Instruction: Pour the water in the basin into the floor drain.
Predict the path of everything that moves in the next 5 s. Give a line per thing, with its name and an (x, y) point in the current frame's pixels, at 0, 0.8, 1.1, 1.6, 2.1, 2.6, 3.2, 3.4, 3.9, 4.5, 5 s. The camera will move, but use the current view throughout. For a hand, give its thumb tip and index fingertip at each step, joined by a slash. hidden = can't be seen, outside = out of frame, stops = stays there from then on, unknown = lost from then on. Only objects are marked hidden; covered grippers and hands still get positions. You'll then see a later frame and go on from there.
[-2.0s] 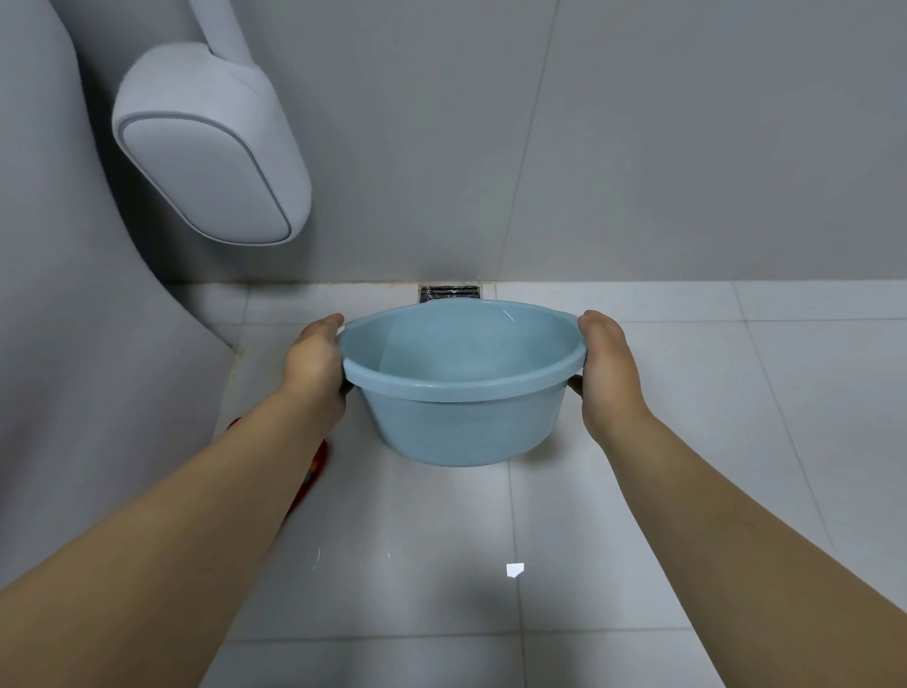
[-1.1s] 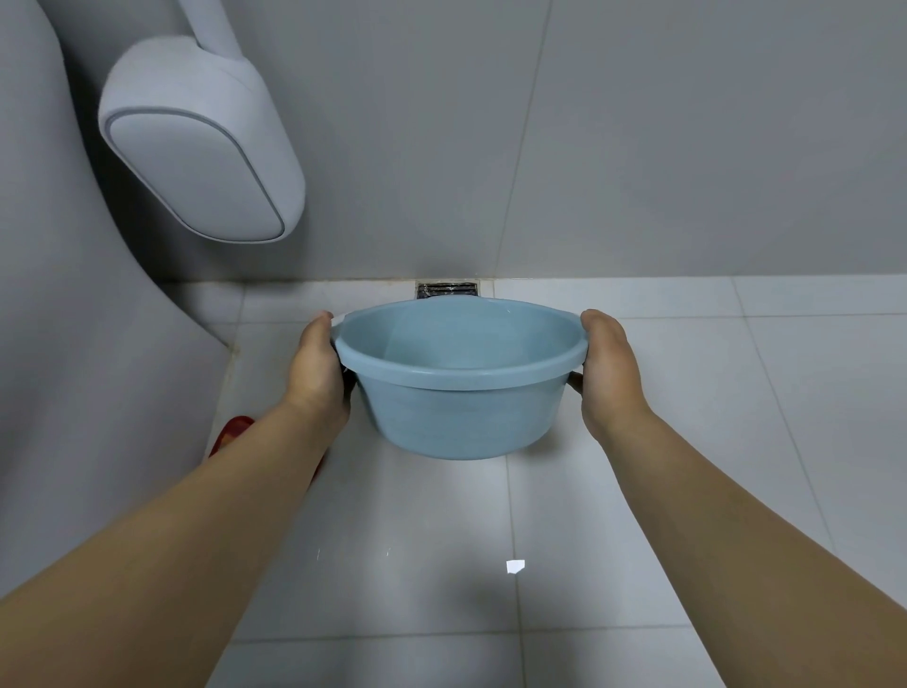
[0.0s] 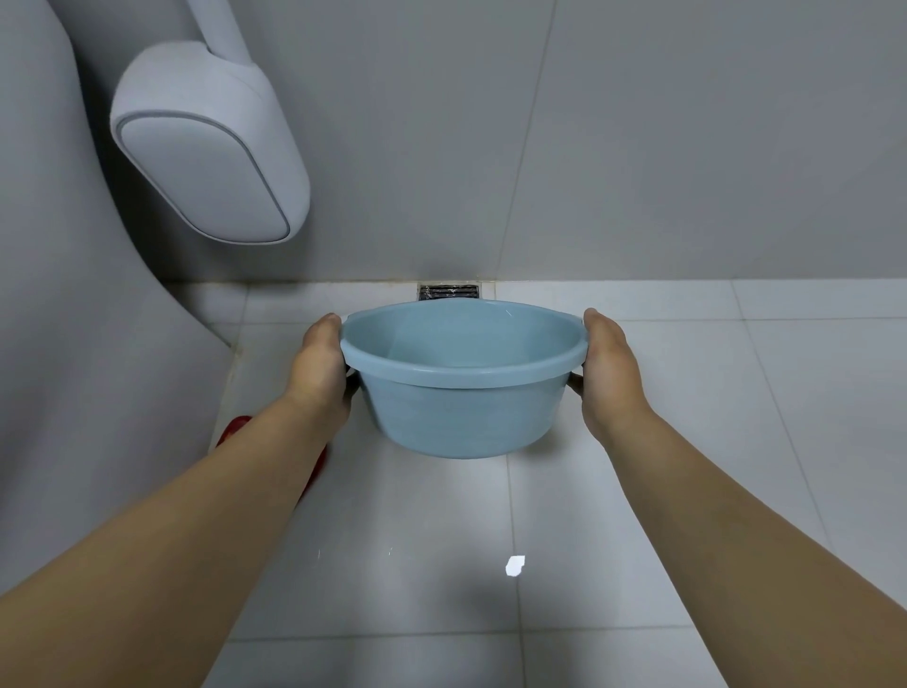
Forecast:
light blue plastic basin: (463, 377) (464, 376) (464, 376) (465, 374) (463, 369) (460, 363) (455, 358) stops
left hand: (340, 322)/(362, 325) (340, 323)/(359, 325) (340, 322)/(357, 324) (342, 324)/(357, 325) (332, 305)/(352, 314) (324, 297)/(342, 304) (319, 293)/(335, 299) (318, 291)/(337, 299) stops
right hand: (587, 315)/(574, 313) (589, 310)/(578, 313) (589, 308)/(577, 312) (590, 304)/(576, 309) (595, 293)/(576, 305) (600, 274)/(581, 291) (584, 302)/(595, 312) (584, 312)/(598, 319) (587, 302)/(598, 312) (585, 293)/(590, 300) (584, 292)/(584, 294)

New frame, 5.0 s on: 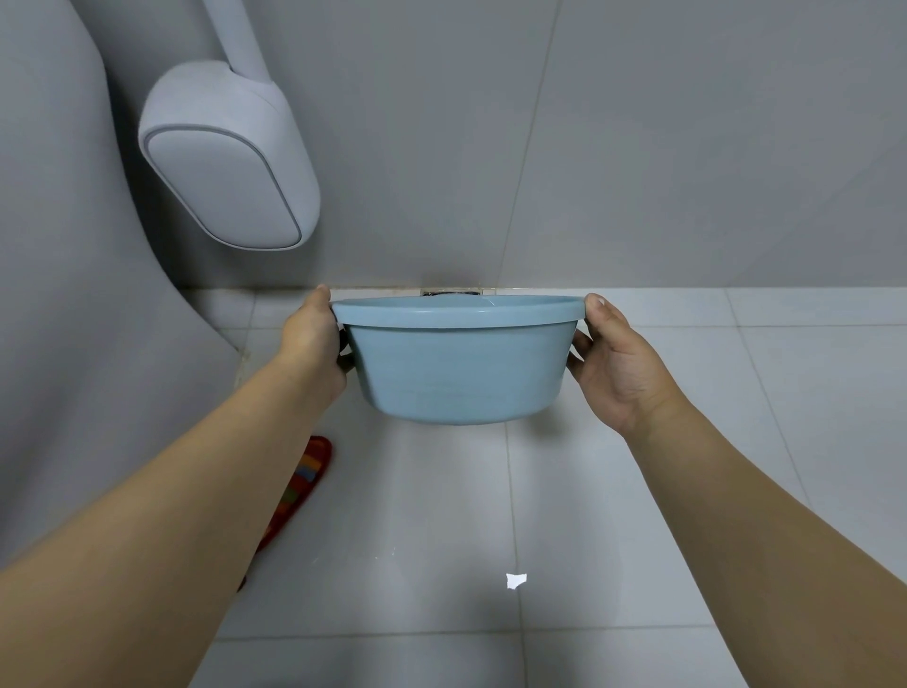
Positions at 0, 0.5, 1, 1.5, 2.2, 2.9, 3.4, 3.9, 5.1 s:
light blue plastic basin: (461, 356) (462, 356) (463, 355) (463, 354) (463, 351) (463, 347) (463, 346) (463, 341) (462, 328)
left hand: (329, 289)/(348, 299) (332, 289)/(351, 296) (333, 286)/(353, 295) (331, 284)/(350, 292) (331, 281)/(350, 293) (333, 280)/(353, 293) (332, 277)/(354, 292) (331, 274)/(354, 293) (328, 257)/(361, 281)
right hand: (582, 296)/(582, 298) (583, 296)/(581, 298) (585, 293)/(580, 291) (583, 292)/(574, 287) (584, 288)/(575, 287) (585, 287)/(570, 288) (586, 287)/(568, 290) (585, 281)/(565, 286) (586, 272)/(565, 281)

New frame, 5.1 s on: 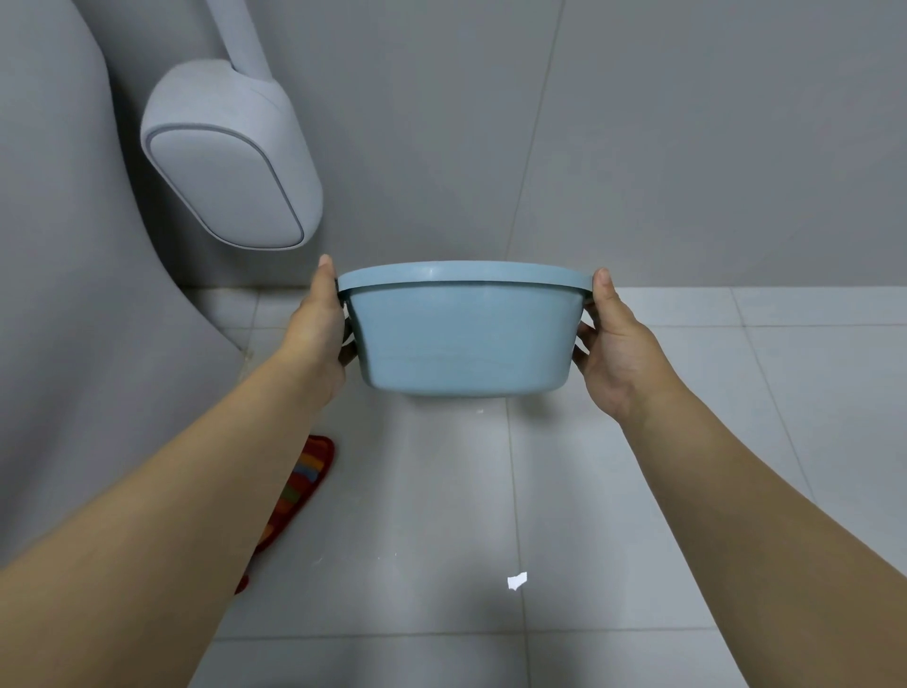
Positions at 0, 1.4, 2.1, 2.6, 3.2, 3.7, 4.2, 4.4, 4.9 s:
light blue plastic basin: (465, 328) (473, 314) (470, 310) (471, 308) (471, 306) (471, 303) (469, 297) stops
left hand: (330, 257)/(364, 281) (377, 260)/(374, 267) (391, 274)/(374, 267) (389, 271)/(369, 270) (391, 271)/(364, 271) (388, 269)/(363, 267) (390, 258)/(398, 276) (380, 259)/(397, 274) (379, 248)/(397, 269)
right hand: (591, 271)/(570, 281) (597, 270)/(571, 271) (591, 267)/(565, 270) (567, 278)/(565, 278) (567, 275)/(567, 277) (573, 269)/(578, 292) (569, 271)/(551, 282) (563, 268)/(554, 279) (564, 276)/(558, 274)

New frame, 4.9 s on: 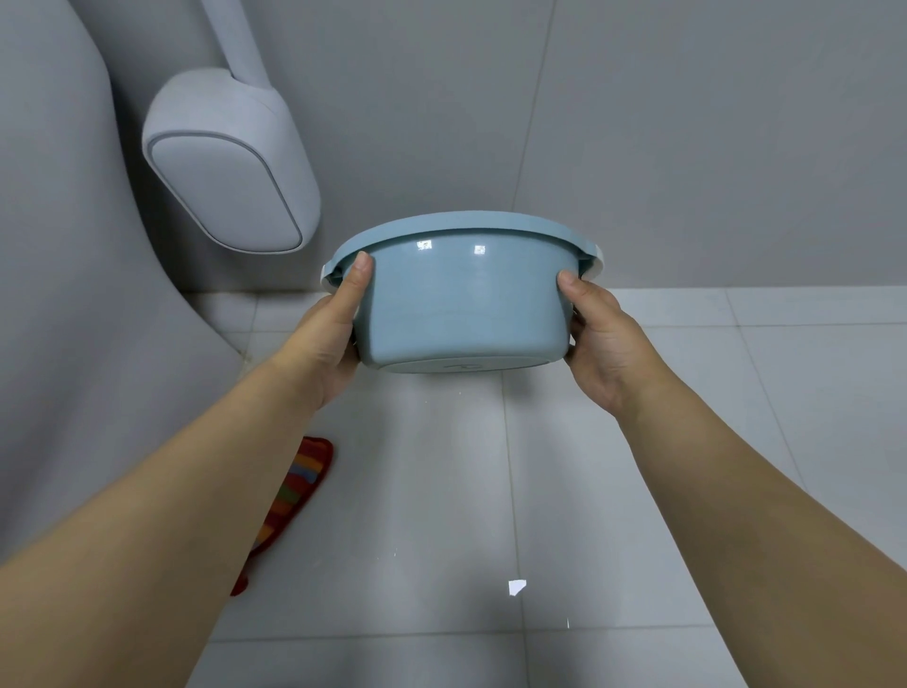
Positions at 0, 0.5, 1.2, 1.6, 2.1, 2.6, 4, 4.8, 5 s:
light blue plastic basin: (462, 292) (462, 287) (464, 281) (466, 276) (468, 259) (464, 251) stops
left hand: (376, 251)/(394, 271) (373, 257)/(392, 266) (378, 253)/(390, 266) (379, 244)/(395, 260) (387, 251)/(395, 258) (383, 236)/(360, 251) (382, 236)/(363, 255) (373, 239)/(388, 255) (371, 235)/(389, 252)
right hand: (558, 277)/(553, 275) (554, 273)/(549, 269) (558, 281)/(554, 266) (560, 277)/(557, 262) (565, 266)/(562, 255) (562, 263)/(562, 257) (556, 259)/(562, 259) (553, 257)/(558, 246) (550, 258)/(558, 242)

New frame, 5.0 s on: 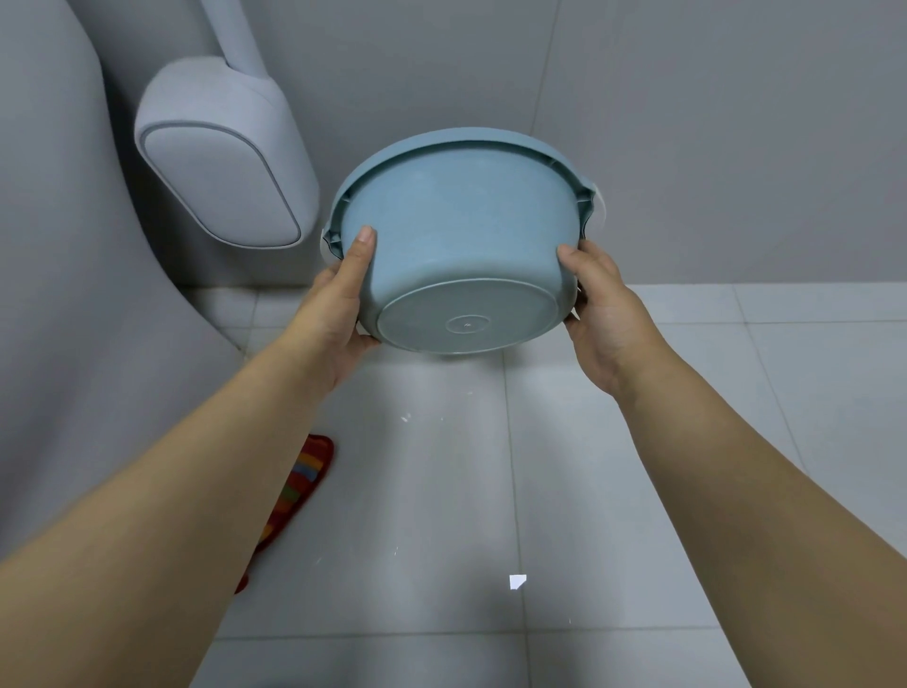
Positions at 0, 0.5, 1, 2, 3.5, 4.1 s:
light blue plastic basin: (463, 241) (465, 234) (465, 221) (463, 226) (482, 313) (490, 315)
left hand: (371, 229)/(390, 247) (368, 223)/(392, 245) (366, 205)/(391, 235) (361, 198)/(393, 247) (406, 295)/(432, 361) (416, 299)/(442, 351)
right hand: (555, 254)/(563, 237) (557, 234)/(555, 217) (559, 223)/(565, 214) (557, 214)/(559, 210) (539, 215)/(540, 225) (556, 219)/(555, 230)

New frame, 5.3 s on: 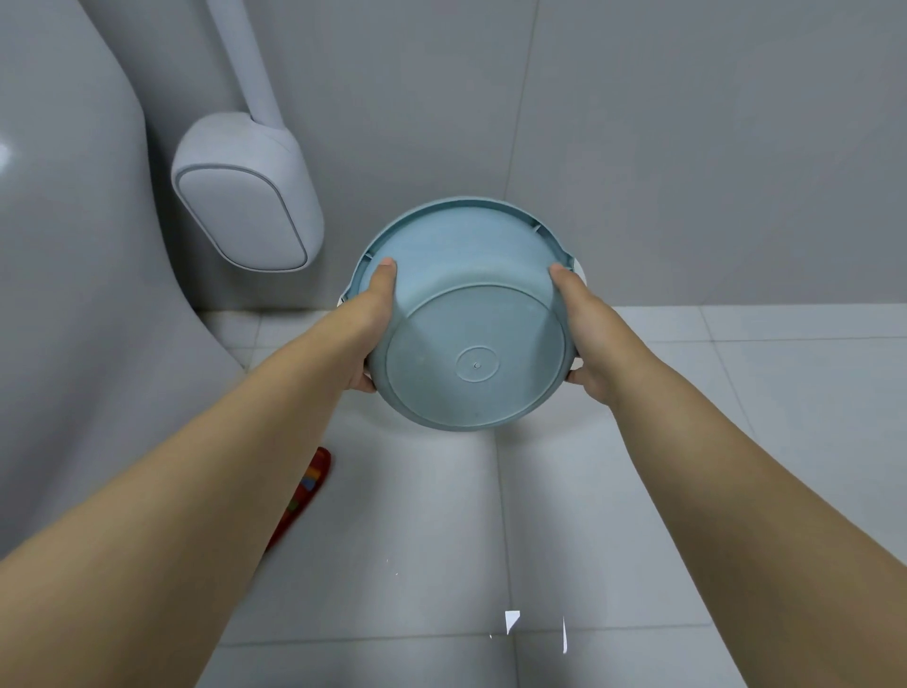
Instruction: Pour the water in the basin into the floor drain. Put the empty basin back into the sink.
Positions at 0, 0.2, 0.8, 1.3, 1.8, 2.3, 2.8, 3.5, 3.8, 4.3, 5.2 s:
light blue plastic basin: (465, 314) (468, 325) (465, 320) (479, 350) (477, 353) (564, 274) hidden hidden hidden hidden hidden
left hand: (390, 257)/(397, 311) (387, 267)/(401, 326) (384, 264)/(402, 322) (325, 251)/(385, 294) (338, 320)/(359, 326) (327, 236)/(354, 248) unknown
right hand: (547, 263)/(547, 292) (546, 260)/(542, 297) (542, 259)/(539, 298) (630, 276)/(583, 307) (609, 335)/(589, 338) (827, 247)/(779, 281) unknown

